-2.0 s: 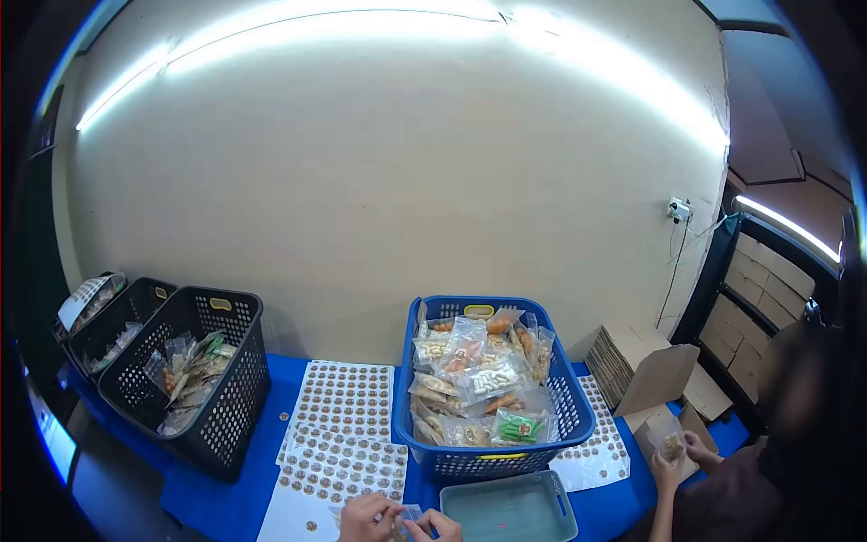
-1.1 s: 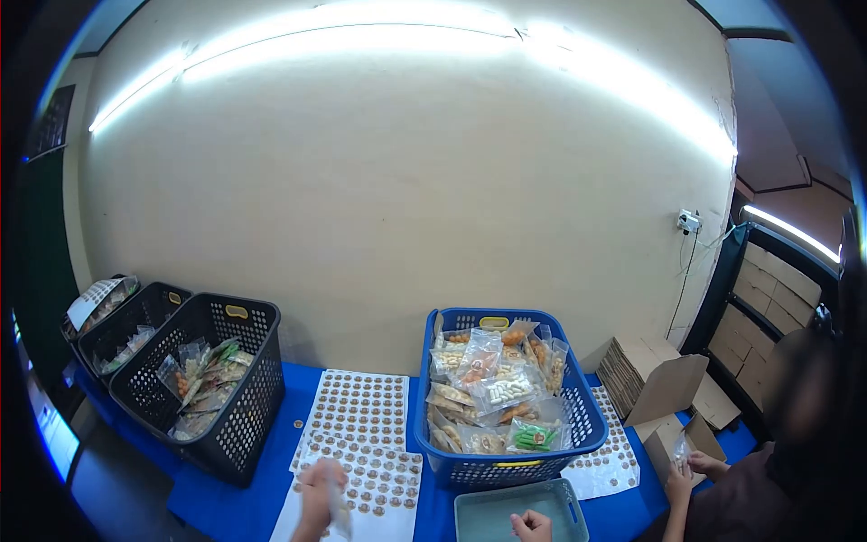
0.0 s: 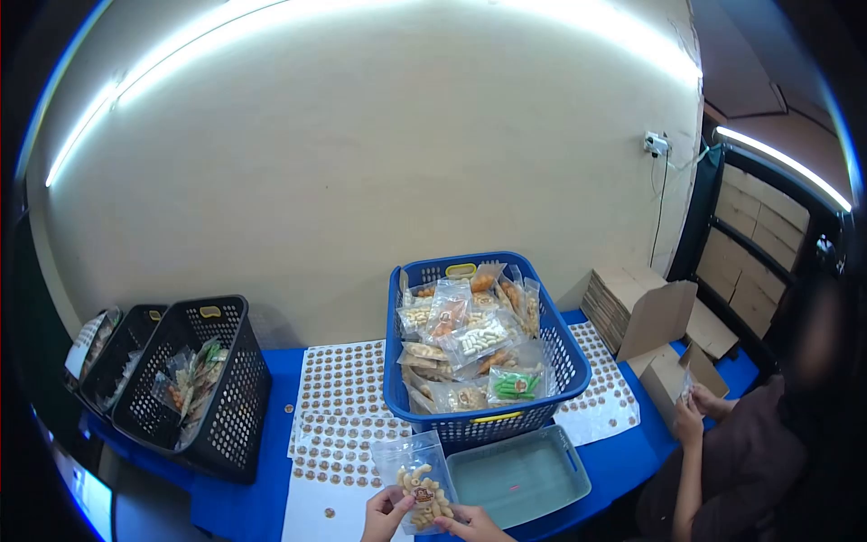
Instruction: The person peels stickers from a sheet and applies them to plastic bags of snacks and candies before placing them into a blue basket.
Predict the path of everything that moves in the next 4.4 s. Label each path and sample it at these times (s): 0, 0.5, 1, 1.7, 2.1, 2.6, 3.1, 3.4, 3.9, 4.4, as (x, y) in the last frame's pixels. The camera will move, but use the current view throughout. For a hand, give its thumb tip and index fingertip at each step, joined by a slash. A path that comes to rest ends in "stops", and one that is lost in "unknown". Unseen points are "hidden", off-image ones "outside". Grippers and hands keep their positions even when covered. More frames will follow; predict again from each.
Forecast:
clear bag of pale snacks: (416, 485) (405, 492) (536, 370) (448, 373) stops
clear bag of orange stick snacks: hidden hidden hidden hidden hidden hidden (224, 384) (224, 384) (221, 383) (192, 347)
left hand: (411, 499)/(412, 492) (410, 507)/(410, 499) (336, 491)/(332, 469) (320, 525)/(295, 503) (281, 503)/(283, 491) (187, 369)/(192, 364) (227, 410)/(226, 390) (228, 414)/(232, 394) (219, 390)/(215, 382) (174, 337)/(173, 332)
right hand: (439, 522)/(433, 518) (416, 529)/(416, 523) (474, 420)/(484, 416) (359, 519)/(368, 502) (361, 526)/(368, 510) stops

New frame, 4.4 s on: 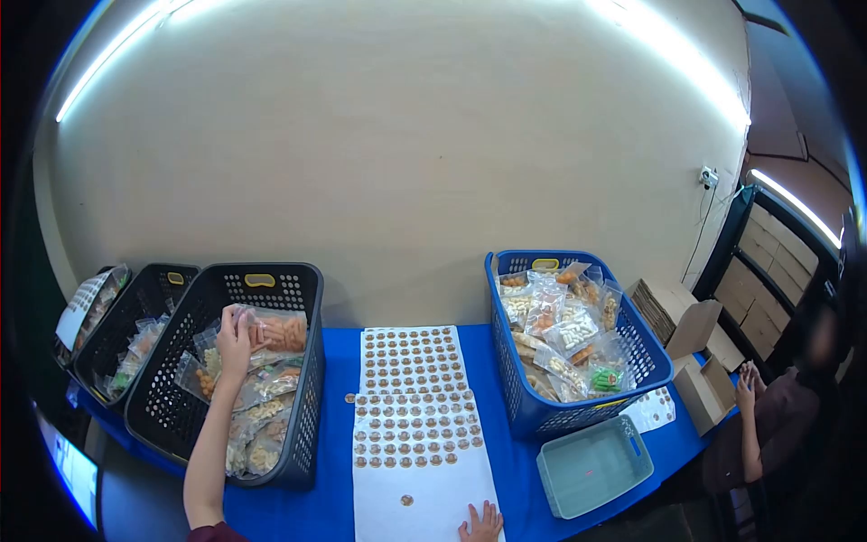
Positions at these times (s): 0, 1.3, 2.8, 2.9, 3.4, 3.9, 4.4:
clear bag of orange stick snacks: (270, 331) (395, 505) outside (220, 540) (266, 539) (404, 512) (434, 518)
left hand: (244, 317)/(242, 309) (332, 521)/(357, 507) outside outside outside (428, 532)/(411, 519) (456, 528)/(435, 518)
right hand: (467, 525)/(475, 506) (424, 516)/(421, 507) (461, 471)/(461, 459) (463, 473)/(461, 460) stops

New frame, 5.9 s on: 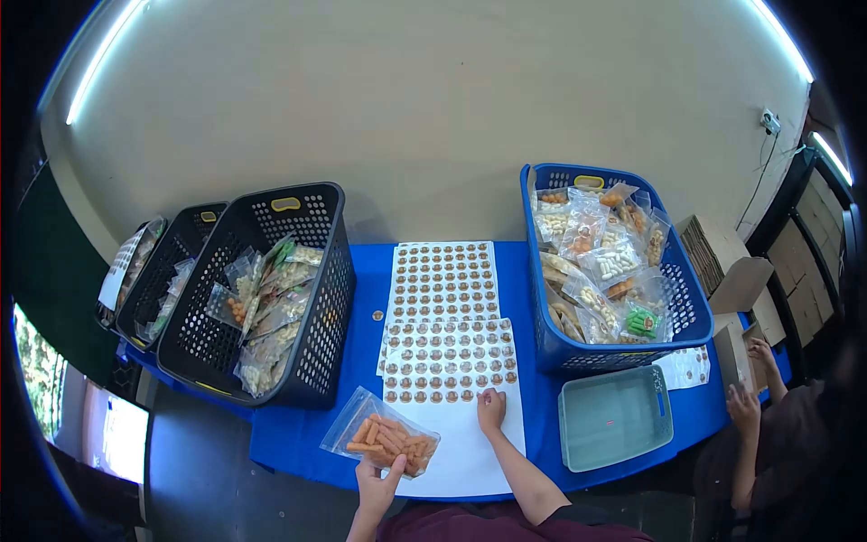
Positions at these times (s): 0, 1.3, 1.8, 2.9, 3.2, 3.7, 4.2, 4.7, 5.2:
clear bag of orange stick snacks: (382, 436) (393, 449) (389, 450) (388, 456) (378, 457) (357, 456) (335, 451) (338, 451) (369, 459)
round sticker: (482, 396) (439, 465) (385, 464) (384, 468) (375, 470) (358, 468) (334, 463) (337, 464) (364, 468)
left hand: (402, 458)/(395, 447) (386, 465)/(387, 441) (373, 452)/(387, 444) (372, 456)/(387, 452) (370, 463)/(378, 452) (344, 453)/(361, 452) (332, 458)/(338, 450) (332, 459)/(341, 442) (356, 459)/(376, 445)
right hand: (481, 396)/(484, 397) (446, 471)/(444, 460) (391, 469)/(397, 457) (392, 472)/(411, 454) (382, 474)/(401, 454) (360, 472)/(378, 451) (338, 465)/(354, 446) (341, 469)/(354, 452) (372, 476)/(380, 470)

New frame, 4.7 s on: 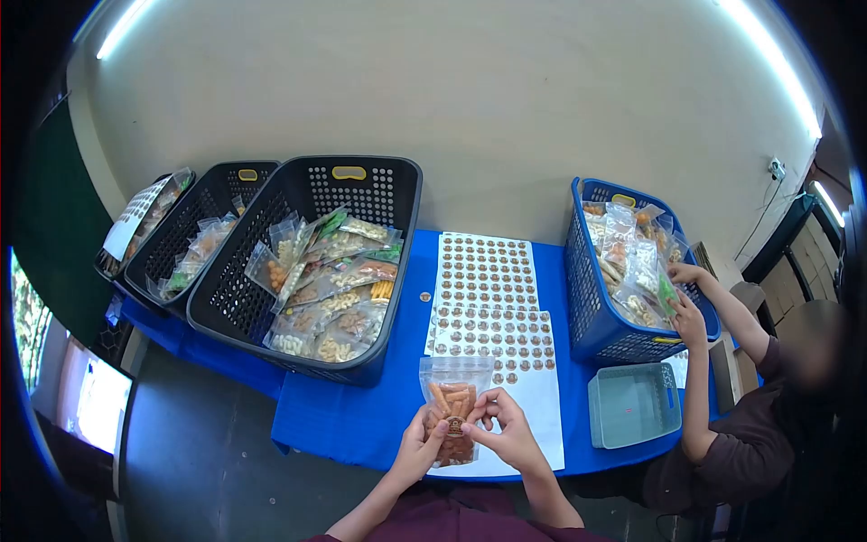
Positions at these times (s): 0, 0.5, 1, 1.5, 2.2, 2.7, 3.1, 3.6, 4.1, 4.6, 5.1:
clear bag of orange stick snacks: (454, 412) (489, 416) (542, 419) (563, 395) (590, 364) (593, 357) (602, 359) (608, 374) (617, 372) stops
round sticker: (454, 425) (484, 425) (531, 433) (560, 410) (592, 375) (595, 367) (603, 370) (608, 388) (614, 384) stops
left hand: (445, 422)/(445, 406) (474, 418)/(481, 407) (518, 414)/(526, 413) (545, 397)/(550, 393) (588, 374)/(583, 366) (592, 371)/(586, 360) (603, 378)/(592, 365) (613, 392)/(602, 374) (623, 388)/(608, 371) (611, 385)/(604, 370) (612, 376)/(603, 374)
right hand: (465, 429)/(479, 408) (497, 432)/(512, 421) (538, 447)/(553, 444) (573, 411)/(591, 402) (599, 376)/(612, 367) (603, 367)/(601, 358) (615, 361)/(608, 360) (611, 381)/(607, 373) (621, 376)/(619, 371) (617, 373)/(612, 370) (624, 372)/(615, 365)

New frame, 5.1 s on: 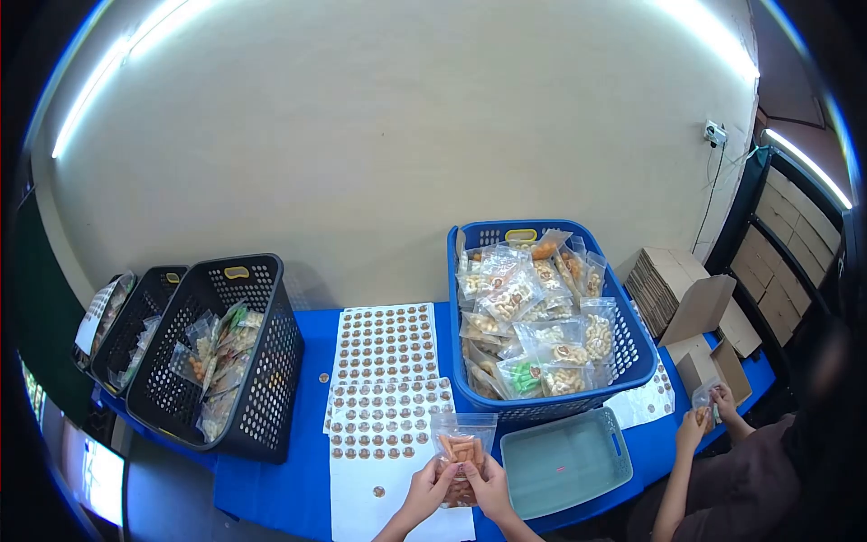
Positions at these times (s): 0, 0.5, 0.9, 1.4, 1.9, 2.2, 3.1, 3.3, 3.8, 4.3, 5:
clear bag of orange stick snacks: (462, 459) (459, 453) (444, 458) (436, 467) (438, 462) (444, 466) (467, 465) (473, 464) (457, 465) (431, 477) (407, 506)
round sticker: (461, 470) (456, 464) (443, 468) (438, 478) (439, 473) (444, 477) (465, 478) (471, 475) (456, 484) (435, 500) (404, 521)
left hand: (454, 467)/(452, 461) (453, 467)/(454, 456) (434, 468)/(441, 460) (436, 484)/(428, 464) (433, 475)/(431, 463) (437, 479)/(440, 469) (470, 484)/(464, 466) (469, 481)/(466, 461) (445, 476)/(449, 465) (421, 492)/(420, 477) (394, 515)/(399, 506)
right hand: (467, 463)/(465, 452) (463, 461)/(462, 449) (445, 471)/(443, 456) (445, 483)/(441, 462) (441, 476)/(441, 459) (447, 481)/(445, 461) (468, 466)/(467, 458) (476, 464)/(475, 457) (462, 474)/(459, 467) (432, 491)/(441, 472) (400, 532)/(406, 512)

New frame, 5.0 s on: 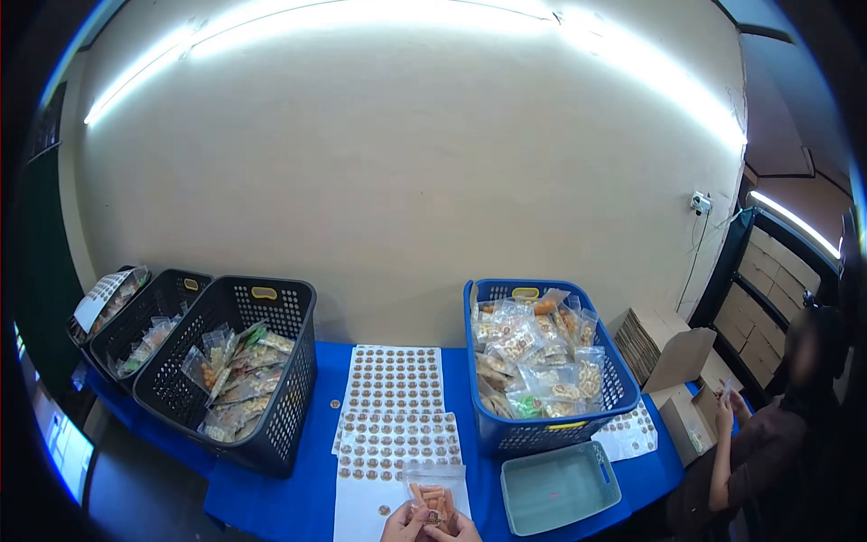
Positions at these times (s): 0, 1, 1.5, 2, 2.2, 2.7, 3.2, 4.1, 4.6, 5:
clear bag of orange stick snacks: (435, 504) outside outside (433, 524) (449, 514) (464, 501) (415, 483) (500, 491) (470, 494) (461, 494)
round sticker: (431, 518) outside outside (430, 538) (433, 528) hidden hidden hidden hidden hidden
left hand: (424, 511)/(426, 505) outside outside (413, 508)/(424, 512) (434, 496)/(440, 500) (454, 484)/(454, 486) (389, 457)/(392, 466) (494, 489)/(493, 490) (450, 482)/(446, 486) (438, 472)/(432, 484)
right hand: (428, 528)/(432, 510) outside outside (427, 539)/(433, 525) (451, 527)/(463, 502) (472, 490)/(478, 492) (485, 495)/(489, 500) (502, 491)/(508, 489) (482, 504)/(493, 504) (478, 513)/(486, 512)

